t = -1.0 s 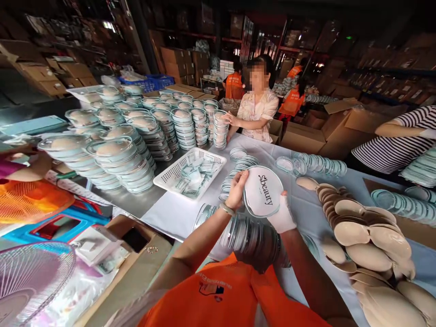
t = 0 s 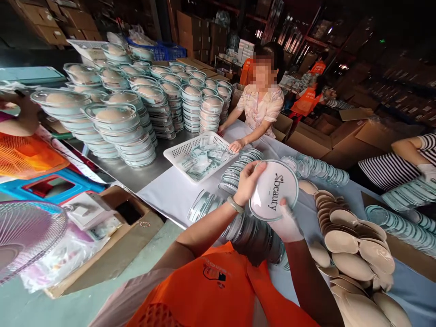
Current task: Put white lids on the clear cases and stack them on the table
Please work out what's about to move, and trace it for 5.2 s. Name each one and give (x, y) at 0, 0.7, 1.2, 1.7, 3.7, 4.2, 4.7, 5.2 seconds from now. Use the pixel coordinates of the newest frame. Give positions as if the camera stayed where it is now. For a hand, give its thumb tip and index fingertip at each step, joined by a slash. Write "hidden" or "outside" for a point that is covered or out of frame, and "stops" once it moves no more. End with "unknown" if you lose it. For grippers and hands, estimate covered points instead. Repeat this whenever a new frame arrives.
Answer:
clear oval case with white Sbeauty lid: (273, 191) (283, 208) (283, 203) (276, 202) hidden (353, 248) (350, 254) (338, 241)
left hand: (267, 161)/(266, 165) (255, 207)/(254, 204) (252, 203)/(248, 203) (245, 203)/(249, 200) (294, 199)/(305, 169) (348, 256)/(340, 232) (340, 247)/(329, 233) (330, 237)/(322, 228)
right hand: (284, 195)/(269, 187) (297, 215)/(298, 221) unknown

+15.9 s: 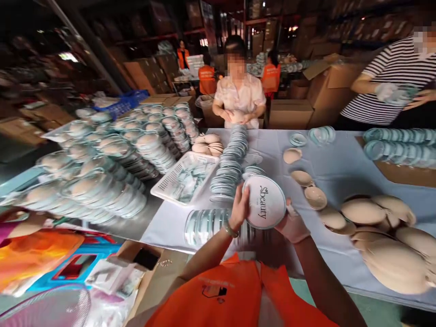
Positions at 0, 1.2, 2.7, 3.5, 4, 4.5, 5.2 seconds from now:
clear oval case with white Sbeauty lid: (264, 202) (290, 202) (302, 209) (251, 205) (228, 186) (227, 186) (211, 204)
left hand: (247, 187)/(250, 183) (288, 204)/(268, 195) (293, 221)/(276, 211) (239, 209)/(236, 203) (201, 208)/(200, 203) (205, 213)/(206, 208) (196, 210)/(203, 199)
right hand: (282, 197)/(270, 198) (303, 196)/(293, 195) (330, 220)/(326, 221) (262, 201)/(261, 192) (234, 182)/(242, 177) (232, 183)/(242, 178) (219, 197)/(226, 198)

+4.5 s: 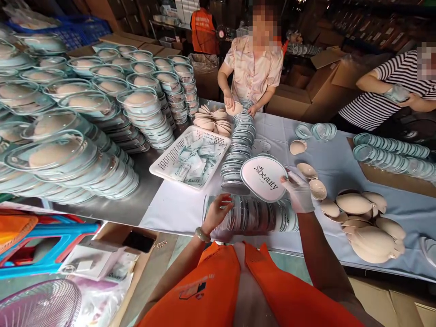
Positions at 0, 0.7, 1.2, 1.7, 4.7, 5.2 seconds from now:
clear oval case with white Sbeauty lid: (265, 178) (250, 196) (238, 191) (223, 177) (310, 177) (310, 177)
clear oval case with white Sbeauty lid: hidden hidden hidden hidden (321, 214) (348, 224)
right hand: (278, 177)/(280, 170) (265, 191)/(265, 190) (260, 188)/(261, 178) (241, 171)/(243, 163) (335, 213)/(331, 211) unknown

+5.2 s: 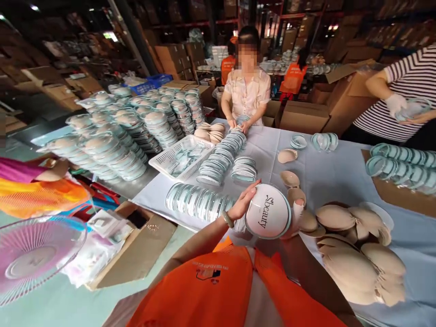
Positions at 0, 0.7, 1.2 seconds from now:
clear oval case with white Sbeauty lid: (268, 212) (253, 180) (250, 174)
left hand: (255, 188)/(261, 183) (230, 160)/(239, 158) (244, 182)/(230, 155)

